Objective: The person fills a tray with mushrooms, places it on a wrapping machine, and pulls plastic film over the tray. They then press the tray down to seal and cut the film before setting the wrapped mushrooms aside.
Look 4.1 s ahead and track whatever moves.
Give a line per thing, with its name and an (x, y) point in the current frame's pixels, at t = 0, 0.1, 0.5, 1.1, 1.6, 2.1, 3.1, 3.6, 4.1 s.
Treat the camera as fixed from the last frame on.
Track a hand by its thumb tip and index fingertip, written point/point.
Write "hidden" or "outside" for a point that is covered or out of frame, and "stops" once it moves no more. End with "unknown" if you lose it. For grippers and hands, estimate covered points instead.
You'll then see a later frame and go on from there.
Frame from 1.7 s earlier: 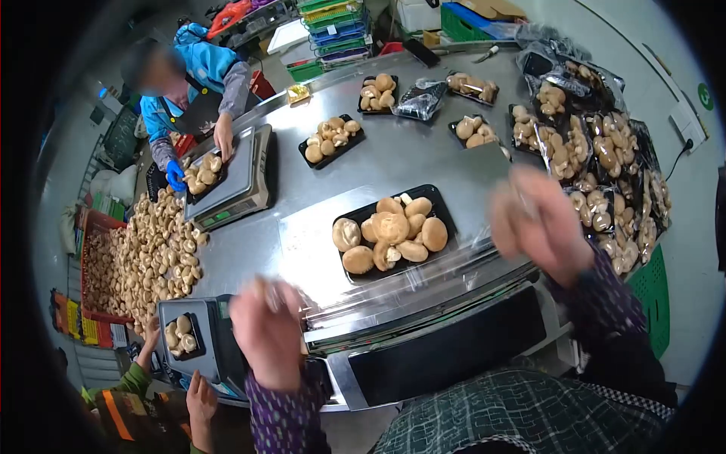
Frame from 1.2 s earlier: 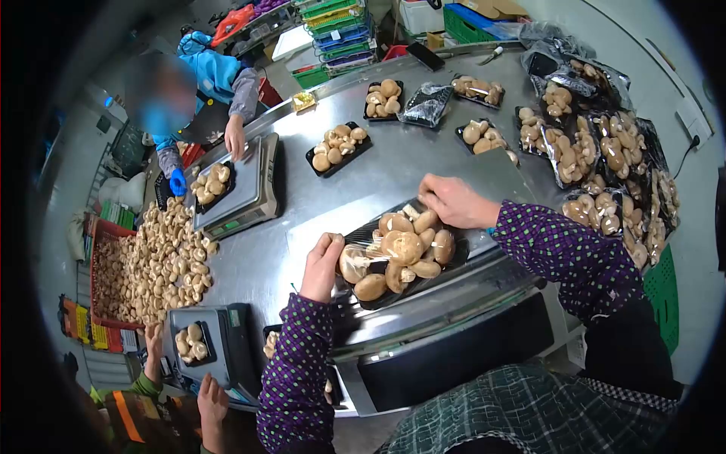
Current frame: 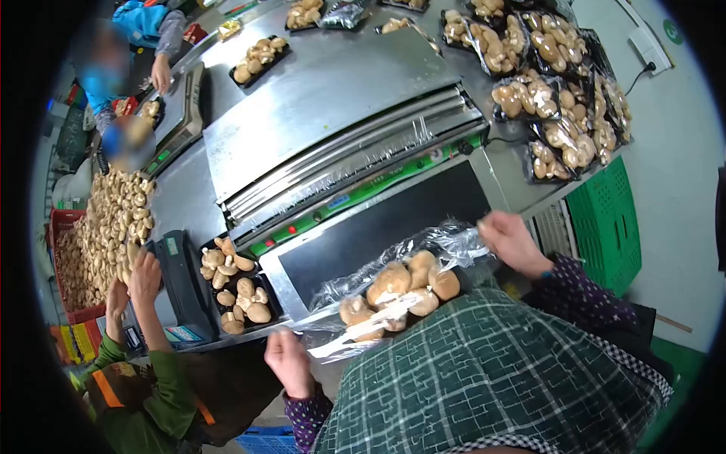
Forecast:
black tray of mushrooms: (397, 295) (404, 300) (420, 325) (545, 88) hidden hidden hidden hidden hidden
black tray of mushrooms: (131, 279) (131, 279) (131, 279) (131, 279) (276, 126) (307, 112) (298, 116) (352, 242) (400, 296)
clear plastic wrapping film: (391, 284) (399, 283) (349, 171) (349, 171) (349, 171) (334, 165) (304, 122) (358, 235) (400, 291)
left hand: (283, 328)/(294, 345) (341, 326)/(345, 331) (444, 293)/(444, 268) (278, 216)/(280, 199) (233, 128)/(230, 132) (256, 207)/(241, 227) (240, 111)/(257, 128) (286, 257)/(298, 267) (319, 324)/(319, 336)
right hand: (480, 226)/(484, 237) (474, 261)/(478, 271) (417, 307)/(400, 293) (573, 135)/(547, 122) (304, 87)/(317, 75) (413, 119)/(440, 123) (333, 57)/(336, 58) (425, 194)/(429, 191) (483, 248)/(484, 257)

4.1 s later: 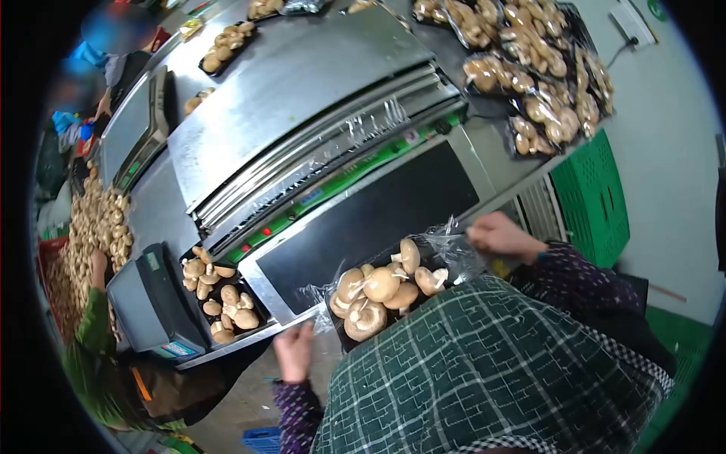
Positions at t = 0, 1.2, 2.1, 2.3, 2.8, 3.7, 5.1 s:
black tray of mushrooms: (386, 291) outside hidden hidden hidden hidden hidden
black tray of mushrooms: (198, 102) (198, 102) (180, 100) (172, 75) (272, 89) (277, 90) (359, 248)
clear plastic wrapping film: (386, 281) (315, 182) (315, 182) (315, 182) (315, 182) (314, 153) (355, 235)
left hand: (306, 325)/(308, 338) (144, 181)/(160, 172) (164, 138)/(162, 136) (149, 126)/(148, 123) (229, 134)/(229, 125) (241, 187)/(234, 209) (296, 261)/(303, 265)
right hand: (468, 232)/(470, 241) (472, 11)/(444, 21) (208, 70)/(203, 66) (203, 40)/(196, 28) (328, 71)/(317, 46) (379, 97)/(405, 99) (407, 188)/(410, 188)

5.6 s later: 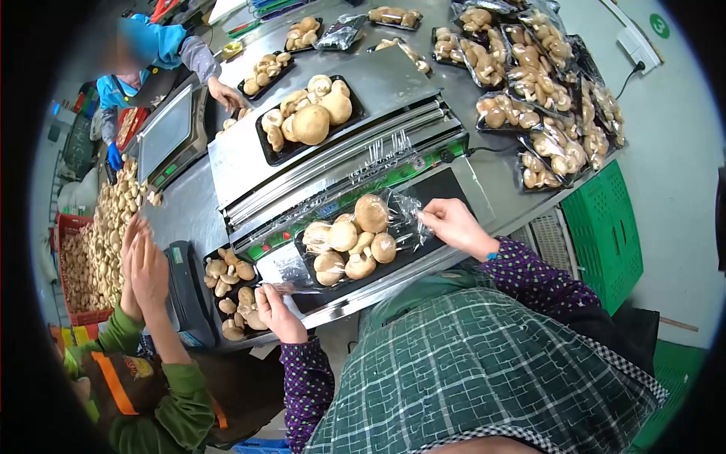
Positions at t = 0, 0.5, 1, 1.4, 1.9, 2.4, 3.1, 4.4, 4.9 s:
black tray of mushrooms: (351, 242) (402, 295) (418, 321) (430, 243) hidden hidden hidden hidden hidden
black tray of mushrooms: (307, 117) (307, 117) (307, 117) (307, 117) (307, 117) (307, 117) (307, 117) (340, 255) (405, 301)
clear plastic wrapping film: (349, 238) (400, 275) (396, 149) (396, 149) (396, 149) (316, 190) (267, 122) (346, 244) (340, 191)
left hand: (267, 285)/(277, 290) (297, 331)/(305, 336) (449, 272)/(477, 258) (406, 221)/(396, 202) (392, 244)/(375, 229) (238, 201)/(229, 206) (147, 125)/(160, 116) (252, 272)/(267, 286) (380, 302)/(382, 293)
right hand: (419, 217)/(425, 222) (475, 223)/(478, 236) (425, 289)/(406, 281) (483, 200)/(474, 213) (369, 84)/(374, 88) (379, 107)/(396, 108) (337, 10)/(328, 20) (419, 203)/(422, 216) (412, 306)/(402, 299)

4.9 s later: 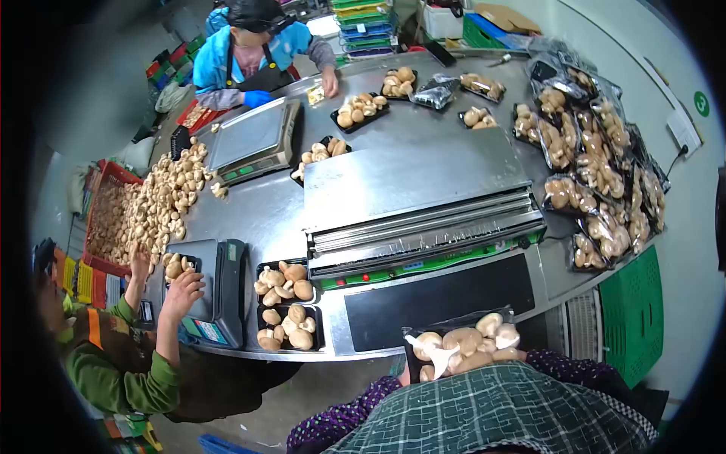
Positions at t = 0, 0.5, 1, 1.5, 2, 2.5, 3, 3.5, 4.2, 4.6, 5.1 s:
black tray of mushrooms: (463, 346) (472, 329) hidden hidden hidden hidden hidden hidden hidden hidden hidden
black tray of mushrooms: (287, 328) (287, 328) (294, 325) (288, 328) (317, 245) (409, 181) (411, 186) (415, 184) (418, 181) (418, 181) (425, 193)
clear plastic wrapping film: (425, 242) (425, 242) (425, 242) (425, 242) (425, 242) (425, 242) (425, 242) (425, 242) (430, 245) (412, 172) (417, 200)
left hand: (449, 341)/(449, 335) (425, 309)/(455, 299) (242, 320)/(238, 322) (245, 317)/(255, 317) (255, 227)/(269, 240) (376, 161)/(363, 163) (399, 170)/(394, 159) (384, 168)/(371, 150) (350, 258)/(350, 275) (367, 131)/(368, 136) (372, 181)/(375, 205)
right hand: (468, 352)/(459, 345) (507, 304)/(503, 296) (310, 330)/(315, 321) (288, 331)/(306, 315) (332, 231)/(347, 211) (441, 160)/(455, 148) (417, 177)/(422, 149) (433, 165)/(440, 139) (515, 220)/(520, 235) (457, 125)/(454, 131) (459, 146)/(459, 145)

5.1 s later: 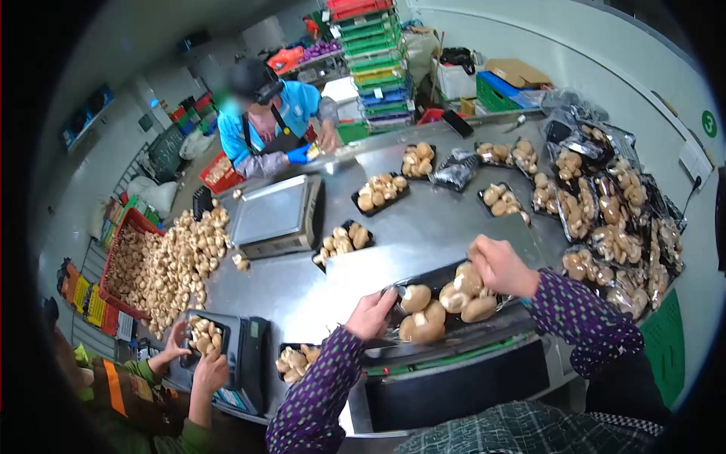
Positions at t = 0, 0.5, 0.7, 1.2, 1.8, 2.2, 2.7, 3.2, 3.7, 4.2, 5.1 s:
black tray of mushrooms: (444, 303) (450, 387) (452, 388) (459, 398) (471, 443) (496, 453) (667, 190) hidden hidden hidden hidden
black tray of mushrooms: (206, 337) (206, 337) (206, 337) (206, 337) (206, 337) (206, 337) (364, 282) (431, 278) (435, 279) (435, 279) (458, 402)
clear plastic wrapping film: (437, 297) (441, 377) (443, 379) (445, 382) (450, 335) (450, 335) (450, 335) (450, 335) (445, 332) (446, 285) (451, 391)
left hand: (392, 291)/(394, 313) (373, 385)/(374, 383) (373, 401)/(377, 406) (367, 401)/(373, 410) (454, 423)/(455, 414) (507, 436)/(521, 426) (338, 302)/(322, 292) (391, 284)/(387, 282) (381, 342)/(357, 351) (329, 271)/(344, 276) (408, 398)/(408, 414)
right hand: (478, 255)/(477, 254) (512, 367)/(510, 364) (530, 359)/(525, 361) (511, 361)/(511, 364) (483, 424)/(471, 423) (516, 417)/(505, 406) (551, 266)/(531, 269) (472, 267)/(475, 256) (505, 314)/(519, 318) (553, 217)/(541, 225) (497, 370)/(499, 365)

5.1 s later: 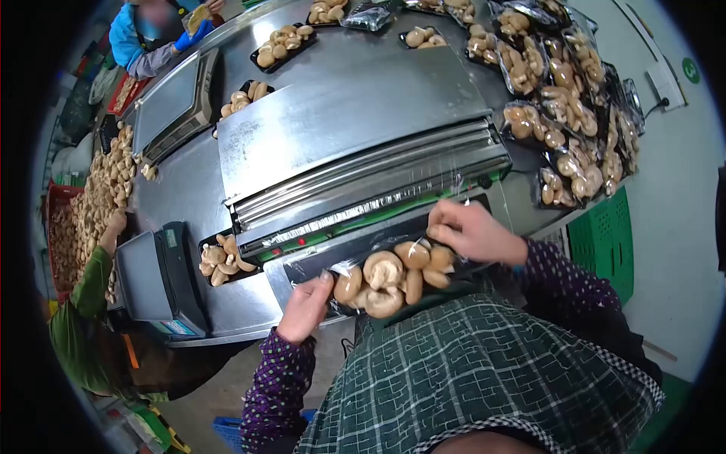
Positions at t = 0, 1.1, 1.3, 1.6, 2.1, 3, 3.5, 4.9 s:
black tray of mushrooms: (391, 278) (414, 315) (427, 348) (427, 387) (560, 76) hidden hidden hidden
black tray of mushrooms: (226, 259) (226, 259) (226, 259) (226, 259) (226, 259) (193, 302) (316, 119) (338, 126)
clear plastic wrapping film: (386, 261) (369, 177) (369, 177) (369, 177) (369, 177) (369, 177) (369, 177) (336, 132)
left hand: (329, 278)/(336, 298) (395, 309)/(398, 304) (424, 315)/(431, 296) (453, 321)/(455, 295) (196, 278)/(188, 277) (194, 340)/(191, 332) (264, 173)/(265, 170) (275, 108)/(280, 114)
right hand: (436, 231)/(438, 224) (441, 289)/(431, 290) (428, 333)/(411, 330) (453, 314)/(430, 315) (483, 162)/(425, 163) (183, 282)/(195, 270) (340, 70)/(355, 75) (365, 72)/(369, 72)

